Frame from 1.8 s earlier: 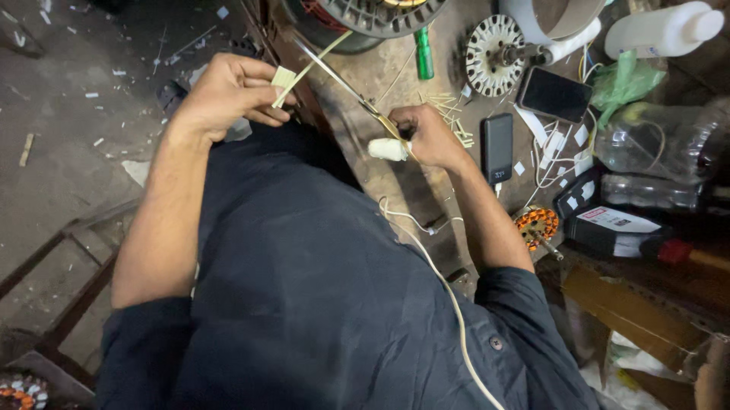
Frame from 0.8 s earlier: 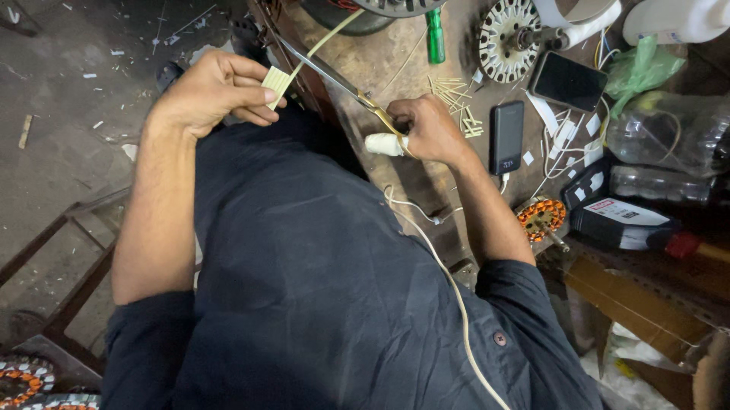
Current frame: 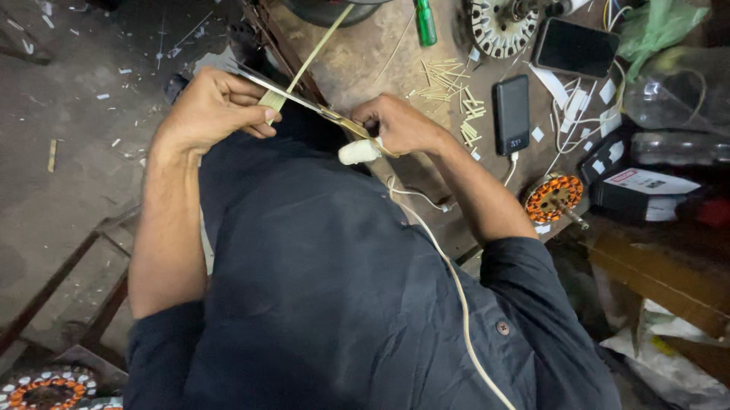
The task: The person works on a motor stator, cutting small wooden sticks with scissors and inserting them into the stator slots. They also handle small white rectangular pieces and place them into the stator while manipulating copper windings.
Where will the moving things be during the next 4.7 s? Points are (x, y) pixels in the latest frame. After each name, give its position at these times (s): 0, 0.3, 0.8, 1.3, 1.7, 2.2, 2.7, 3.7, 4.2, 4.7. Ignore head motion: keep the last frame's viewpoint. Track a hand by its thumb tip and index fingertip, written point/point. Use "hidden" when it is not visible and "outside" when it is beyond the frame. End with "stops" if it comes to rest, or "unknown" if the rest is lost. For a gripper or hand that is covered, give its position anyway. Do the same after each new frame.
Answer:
large brass-handled scissors: (324, 113) (337, 101) (358, 145) (351, 149) (328, 158) (354, 207) (366, 198) (374, 113) (354, 98) (322, 101)
long pale yellow stick: (313, 55) (293, 29) (273, 45) (271, 48) (298, 47) (298, 47) (298, 47) (287, 43) (288, 38) (308, 47)
wide bunch of short pale sticks: (271, 101) (262, 100) (234, 84) (235, 84) (266, 74) (444, 26) (420, 3) stops
small bunch of short pale sticks: hidden hidden hidden hidden hidden hidden hidden (258, 52) (267, 66) (278, 83)
left hand: (271, 109)/(277, 98) (262, 107)/(270, 88) (220, 92)/(223, 70) (221, 95)/(223, 74) (261, 80)/(263, 61) (434, 33)/(439, 30) (416, 41)/(437, 26) (255, 60)/(268, 60) (265, 71)/(279, 72) (275, 89)/(287, 91)
right hand: (349, 159)/(367, 139) (377, 146)/(371, 132) (389, 185)/(411, 164) (384, 185)/(405, 164) (375, 187)/(374, 177) (409, 252)/(409, 213) (420, 241)/(421, 197) (393, 149)/(395, 139) (364, 136)/(376, 129) (336, 146)/(353, 121)

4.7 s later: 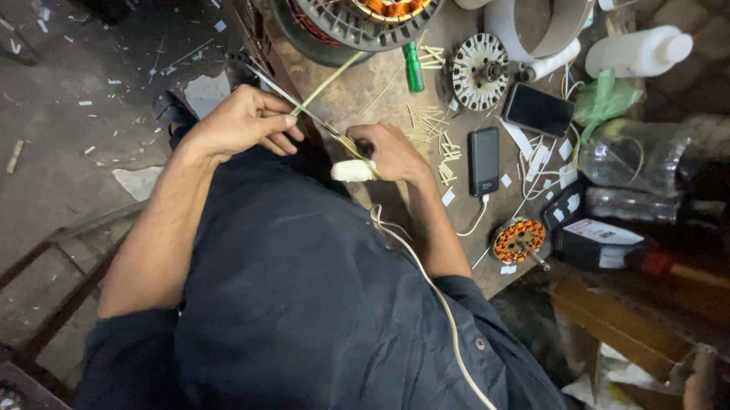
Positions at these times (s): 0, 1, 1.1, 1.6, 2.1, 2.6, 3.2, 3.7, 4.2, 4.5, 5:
large brass-handled scissors: (333, 132) (374, 165) (390, 158) (355, 115) (339, 132) (334, 134) (365, 112) (360, 118) (331, 127) (328, 128) (377, 141)
long pale yellow stick: (325, 83) (290, 73) (290, 73) (302, 77) (315, 81) (307, 73) (301, 77) (304, 76) (319, 76) (314, 78) (307, 73)
small bunch of short pale sticks: (294, 113) hidden hidden (289, 86) (288, 109) (286, 113) (290, 79) (288, 91) (289, 107) (286, 111) (259, 72)
left hand: (291, 119)/(301, 120) (326, 102)/(331, 89) (263, 83)/(266, 71) (285, 94)/(298, 92) (287, 111)/(297, 112) (280, 116)/(290, 116) (287, 88)/(297, 87) (287, 98)/(296, 98) (286, 114)/(295, 110) (284, 117)/(293, 113) (261, 81)/(269, 77)
right hand: (342, 173)/(360, 152) (399, 211)/(402, 181) (407, 195)/(412, 170) (362, 156)/(378, 149) (355, 172)/(370, 156) (358, 172)/(367, 162) (377, 153)/(386, 145) (367, 158)/(386, 149) (347, 168)/(363, 149) (341, 171)/(361, 155) (394, 178)/(398, 167)

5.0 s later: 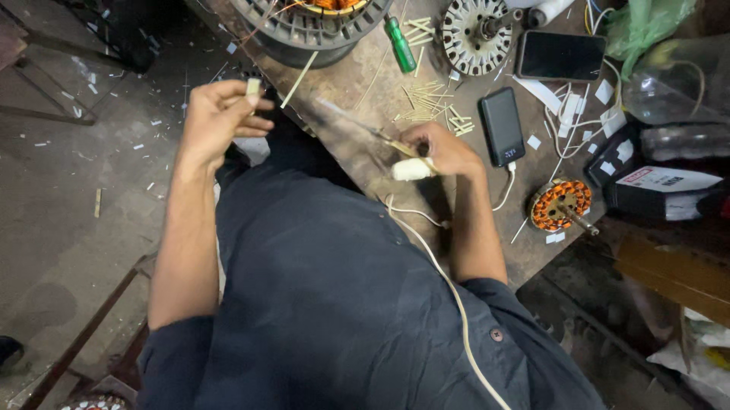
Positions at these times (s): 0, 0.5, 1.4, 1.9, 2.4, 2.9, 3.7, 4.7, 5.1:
large brass-handled scissors: (381, 136) (362, 107) (337, 125) (334, 122) (365, 174) (387, 169) (356, 108) (373, 129) (357, 95)
long pale yellow stick: (299, 80) (295, 81) (311, 76) (316, 77) (316, 77) (316, 77) (287, 67) (296, 54) (293, 66)
small bunch of short pale sticks: (253, 88) (280, 85) (286, 112) (296, 113) hidden hidden hidden hidden hidden
narrow bunch of short pale sticks: hidden hidden hidden hidden hidden (380, 101) (281, 74) (247, 67) (281, 65)
left hand: (255, 97)/(264, 91) (279, 94)/(289, 94) (284, 119)/(292, 113) (292, 123)/(299, 115) (416, 78)/(421, 72) (370, 110)/(377, 96) (280, 82)/(294, 82) (252, 76)/(264, 71) (280, 74)/(293, 75)
right hand: (402, 171)/(407, 159) (373, 150)/(388, 136) (356, 164)/(372, 144) (356, 160)/(372, 148) (395, 220)/(410, 195) (422, 220)/(424, 182) (368, 149)/(381, 140) (397, 158)/(394, 147) (367, 136)/(383, 128)

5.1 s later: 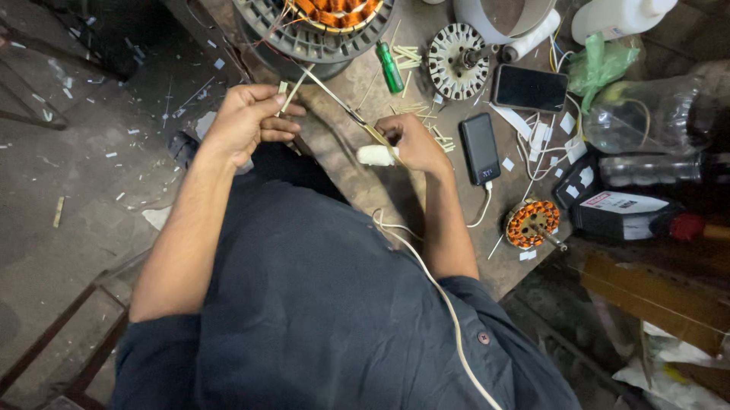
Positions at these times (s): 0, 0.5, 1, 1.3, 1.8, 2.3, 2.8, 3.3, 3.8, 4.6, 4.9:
large brass-handled scissors: (356, 117) (349, 126) (317, 135) (376, 166) (500, 208) (487, 206) (476, 213) (466, 215) (458, 216) (456, 185) (476, 165)
long pale yellow stick: (294, 90) (298, 84) (313, 85) (362, 72) (433, 48) (402, 83) (414, 77) outside stops
narrow bunch of short pale sticks: (283, 89) (285, 102) (290, 119) (351, 119) hidden hidden hidden hidden hidden hidden hidden
left hand: (283, 97)/(294, 98) (285, 110)/(295, 108) (288, 126)/(296, 123) (349, 127)/(351, 124) (401, 102)/(409, 74) (372, 109)/(377, 87) (397, 65)/(401, 43) (482, 249)/(511, 224) (485, 254)/(513, 232) (477, 226)/(501, 201) (456, 195)/(488, 175)
right hand: (366, 157)/(380, 148) (361, 165)/(382, 154) (350, 170)/(365, 156) (420, 199)/(426, 185) (510, 222)/(519, 233) (495, 219)/(507, 231) (484, 225)/(501, 233) (485, 229)/(492, 229) (486, 235)/(494, 230) (492, 221)/(504, 221) (511, 178)/(525, 173)

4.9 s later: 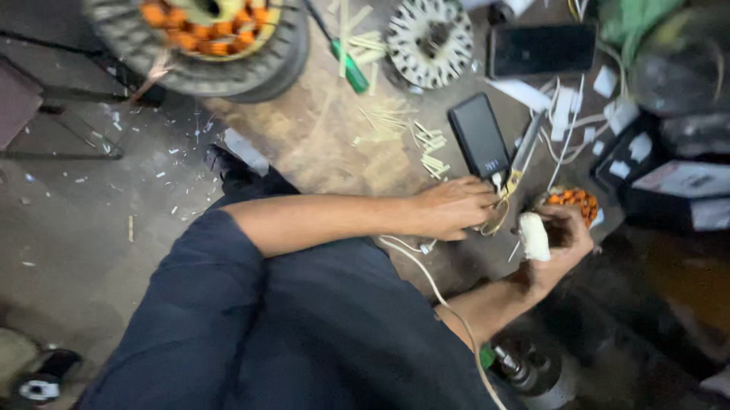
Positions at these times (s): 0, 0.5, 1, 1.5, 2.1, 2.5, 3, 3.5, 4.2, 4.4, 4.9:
large brass-handled scissors: (513, 178) (571, 176) stops
large gray wire spool: (200, 40) (200, 40) (339, 56) (335, 82) (339, 90) stops
copper-wound stator with shaft: (208, 14) (208, 14) (352, 44) (351, 76) (352, 101) (379, 118) (336, 84) (356, 88) (359, 83) (366, 84) (367, 85)
thin cream insulating sleeve: hidden hidden hidden hidden hidden hidden hidden hidden (485, 124) (458, 130) hidden
left hand: (463, 232)/(498, 212) (271, 67)/(264, 53) (284, 107)/(270, 53) (315, 131)/(321, 119) (321, 173)/(319, 163) (348, 172)/(373, 135) (354, 148)/(359, 147) (357, 151)/(364, 148) (349, 138)/(347, 134) (346, 133)/(340, 131) (351, 148)/(346, 144)
right hand: (524, 217)/(545, 210) (406, 85)/(446, 32) (438, 72)/(424, 9) (404, 146)/(427, 95) (334, 182)/(326, 140) (386, 194)/(372, 160) (542, 127)/(550, 106) (487, 142)/(484, 110) (523, 158)/(482, 151) (507, 170)/(450, 159) (355, 206)/(360, 148)

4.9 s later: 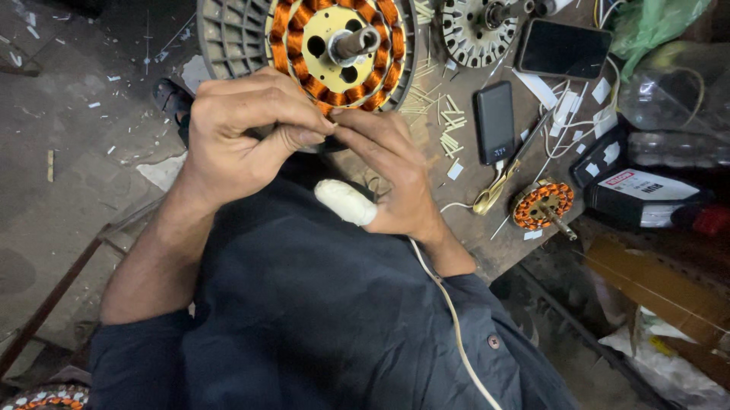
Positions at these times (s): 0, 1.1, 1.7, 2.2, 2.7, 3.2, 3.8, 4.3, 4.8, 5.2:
copper-wound stator with shaft: (339, 48) (340, 34) (334, 64) (337, 93) (341, 104) (339, 107) (329, 105) (345, 104) (352, 99) (354, 98)
thin cream insulating sleeve: hidden hidden (481, 117) (445, 134) (439, 140) (439, 138) (439, 152) (437, 141) (414, 125) (386, 134)
left hand: (326, 128)/(321, 124) (348, 150)/(362, 137) (378, 162)/(373, 155) (379, 165)/(376, 156) (369, 171)/(369, 164) (370, 171)/(367, 166) (376, 170)/(366, 152) (352, 150)/(351, 143) (344, 146)/(350, 139) (336, 142)/(347, 137)
right hand: (322, 189)/(333, 127) (411, 232)/(387, 151) (490, 223)/(461, 135) (481, 219)/(436, 145) (465, 200)/(425, 131) (450, 191)/(416, 133) (441, 193)/(417, 148) (430, 179)/(414, 140) (397, 179)/(388, 153) (445, 167)/(434, 123)

